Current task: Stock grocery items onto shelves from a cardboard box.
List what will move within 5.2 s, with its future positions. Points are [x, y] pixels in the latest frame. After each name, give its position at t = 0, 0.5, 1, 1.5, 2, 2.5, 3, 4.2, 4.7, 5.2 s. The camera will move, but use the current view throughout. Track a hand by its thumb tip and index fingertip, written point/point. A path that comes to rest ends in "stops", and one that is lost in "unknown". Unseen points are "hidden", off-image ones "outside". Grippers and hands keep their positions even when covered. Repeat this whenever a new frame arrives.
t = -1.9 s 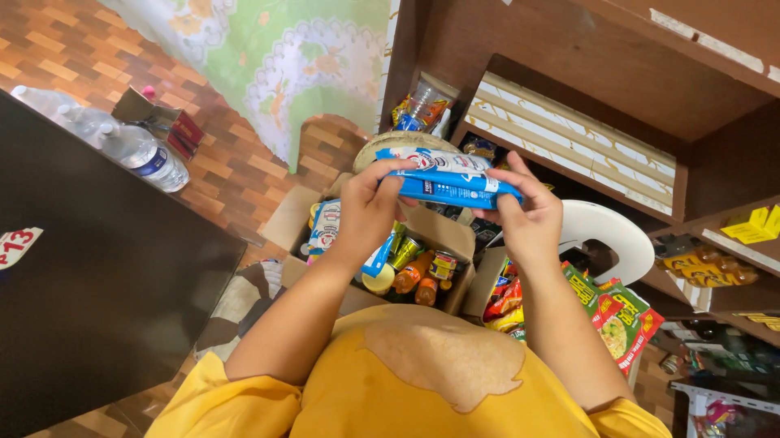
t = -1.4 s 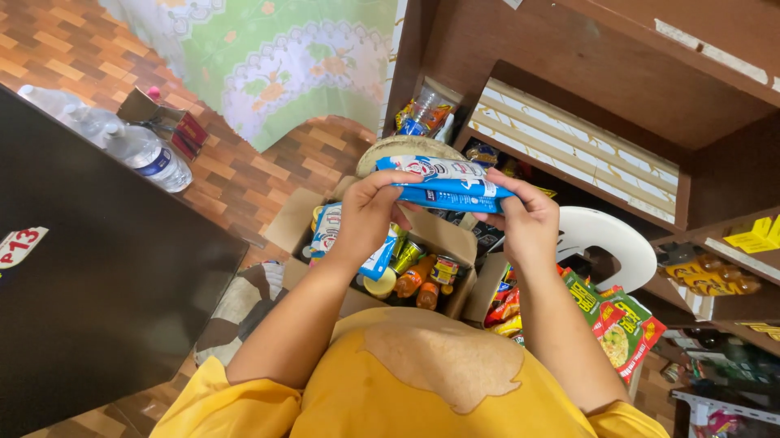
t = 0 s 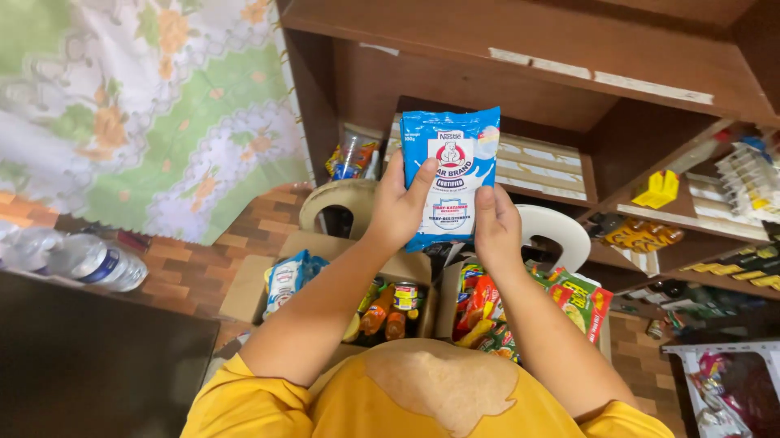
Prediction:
blue Bear Brand milk pouch: [448, 179] [595, 149] [716, 99] outside outside outside outside outside outside outside
left hand: [431, 163]/[431, 152] [557, 139]/[548, 126] [630, 39]/[649, 37] outside outside outside outside outside outside outside
right hand: [485, 189]/[462, 184] [623, 130]/[595, 113] [737, 77]/[694, 75] [763, 42]/[745, 14] outside outside outside outside outside outside

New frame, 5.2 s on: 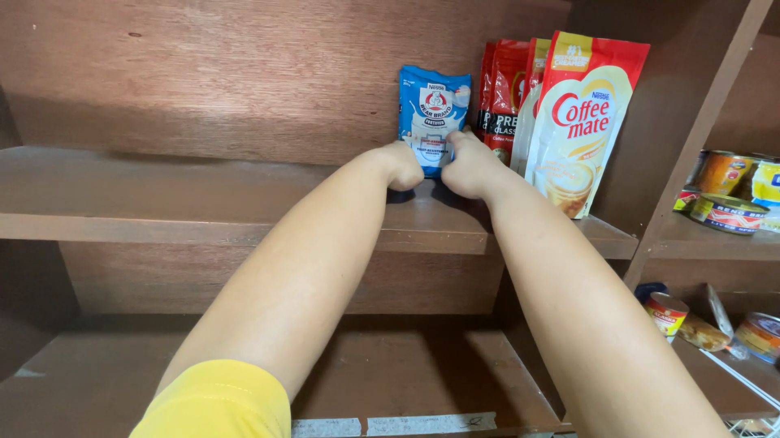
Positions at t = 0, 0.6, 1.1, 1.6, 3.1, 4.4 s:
blue Bear Brand milk pouch: [433, 120] [452, 167] [452, 167] [452, 167] hidden hidden
left hand: [409, 177]/[409, 179] [410, 158]/[389, 99] [378, 322]/[361, 218] outside outside outside
right hand: [453, 169]/[447, 135] [467, 155]/[452, 138] [499, 279]/[476, 264] outside outside outside

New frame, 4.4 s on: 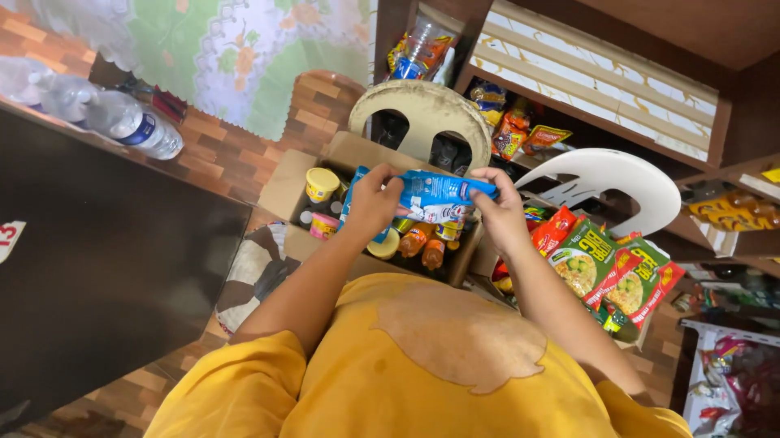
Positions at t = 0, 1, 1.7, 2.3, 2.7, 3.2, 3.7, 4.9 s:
blue Bear Brand milk pouch: [436, 197] [445, 177] [440, 169] [416, 174] [432, 183] [439, 201] [419, 134] [443, 197]
left hand: [399, 181]/[404, 181] [388, 169]/[393, 161] [380, 158]/[376, 152] [359, 148]/[352, 139] [366, 173]/[367, 174] [435, 218]/[437, 175] [415, 149]/[422, 118] [369, 188]/[369, 174]
right hand: [473, 190]/[474, 173] [495, 169]/[492, 162] [493, 168]/[505, 155] [476, 177]/[480, 171] [488, 165]/[498, 150] [456, 173]/[457, 144] [463, 175]/[481, 129] [527, 199]/[546, 189]

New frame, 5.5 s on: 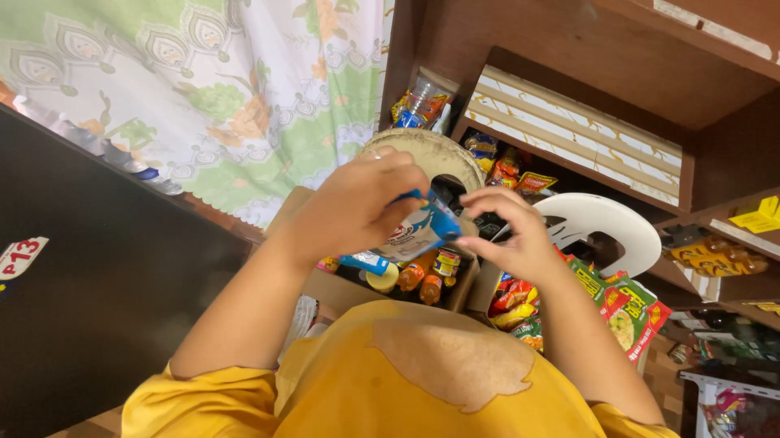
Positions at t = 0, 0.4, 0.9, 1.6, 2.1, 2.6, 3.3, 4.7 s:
blue Bear Brand milk pouch: [420, 226] [424, 217] [417, 211] [458, 195] [530, 173] [640, 130] outside outside
left hand: [416, 204]/[421, 191] [416, 199]/[419, 190] [405, 184]/[409, 176] [449, 121]/[452, 77] [511, 179]/[495, 140] [608, 134]/[588, 91] outside outside
right hand: [461, 242]/[474, 220] [440, 224]/[448, 210] [448, 225]/[454, 217] [457, 226]/[450, 195] [524, 202]/[525, 173] [626, 180]/[644, 143] outside outside

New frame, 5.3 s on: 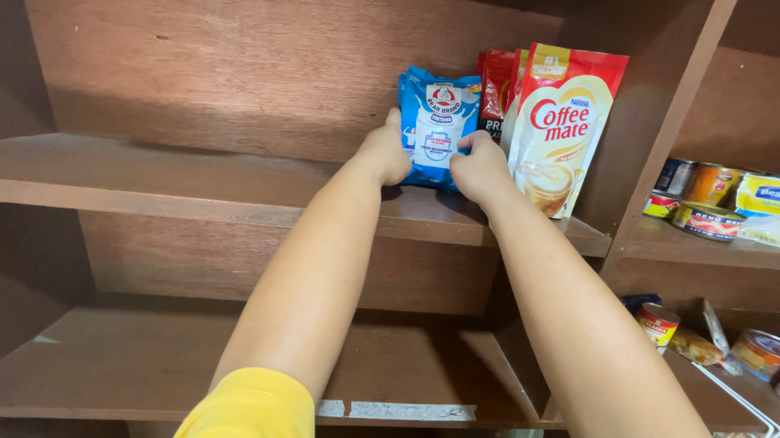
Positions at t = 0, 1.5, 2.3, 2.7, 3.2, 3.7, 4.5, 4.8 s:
blue Bear Brand milk pouch: [439, 131] [437, 130] [436, 124] [431, 154] [431, 154] [431, 154] hidden hidden
left hand: [400, 158]/[390, 106] [401, 156]/[389, 110] [398, 157]/[385, 104] [398, 141]/[390, 83] [323, 273]/[312, 183] outside outside outside
right hand: [455, 156]/[464, 143] [453, 157]/[470, 132] [452, 162]/[465, 141] [463, 169]/[458, 145] [441, 284]/[428, 263] outside outside outside

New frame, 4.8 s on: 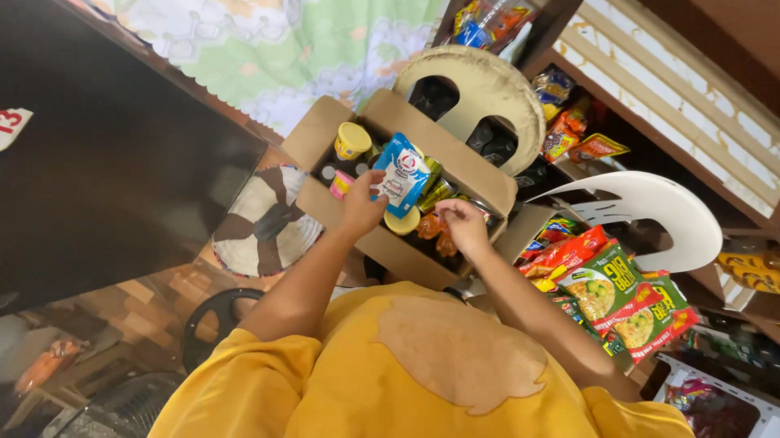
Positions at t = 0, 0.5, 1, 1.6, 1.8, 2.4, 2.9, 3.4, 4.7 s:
blue Bear Brand milk pouch: [401, 174] [390, 174] [398, 169] [457, 204] [471, 201] [467, 211] [481, 207] [479, 214] [515, 221]
left hand: [386, 196]/[384, 175] [372, 207]/[353, 181] [381, 196]/[368, 178] [427, 209]/[437, 190] [425, 197]/[438, 181] [410, 188]/[407, 162] [459, 209]/[465, 187] [430, 170]/[443, 152] [417, 144]/[417, 132]
right hand: [444, 209]/[437, 206] [410, 191]/[415, 179] [432, 186]/[425, 164] [450, 210]/[458, 194] [466, 208]/[482, 190] [501, 195]/[509, 189] [484, 190]/[537, 149] [471, 227]/[492, 187] [537, 238]/[572, 241]

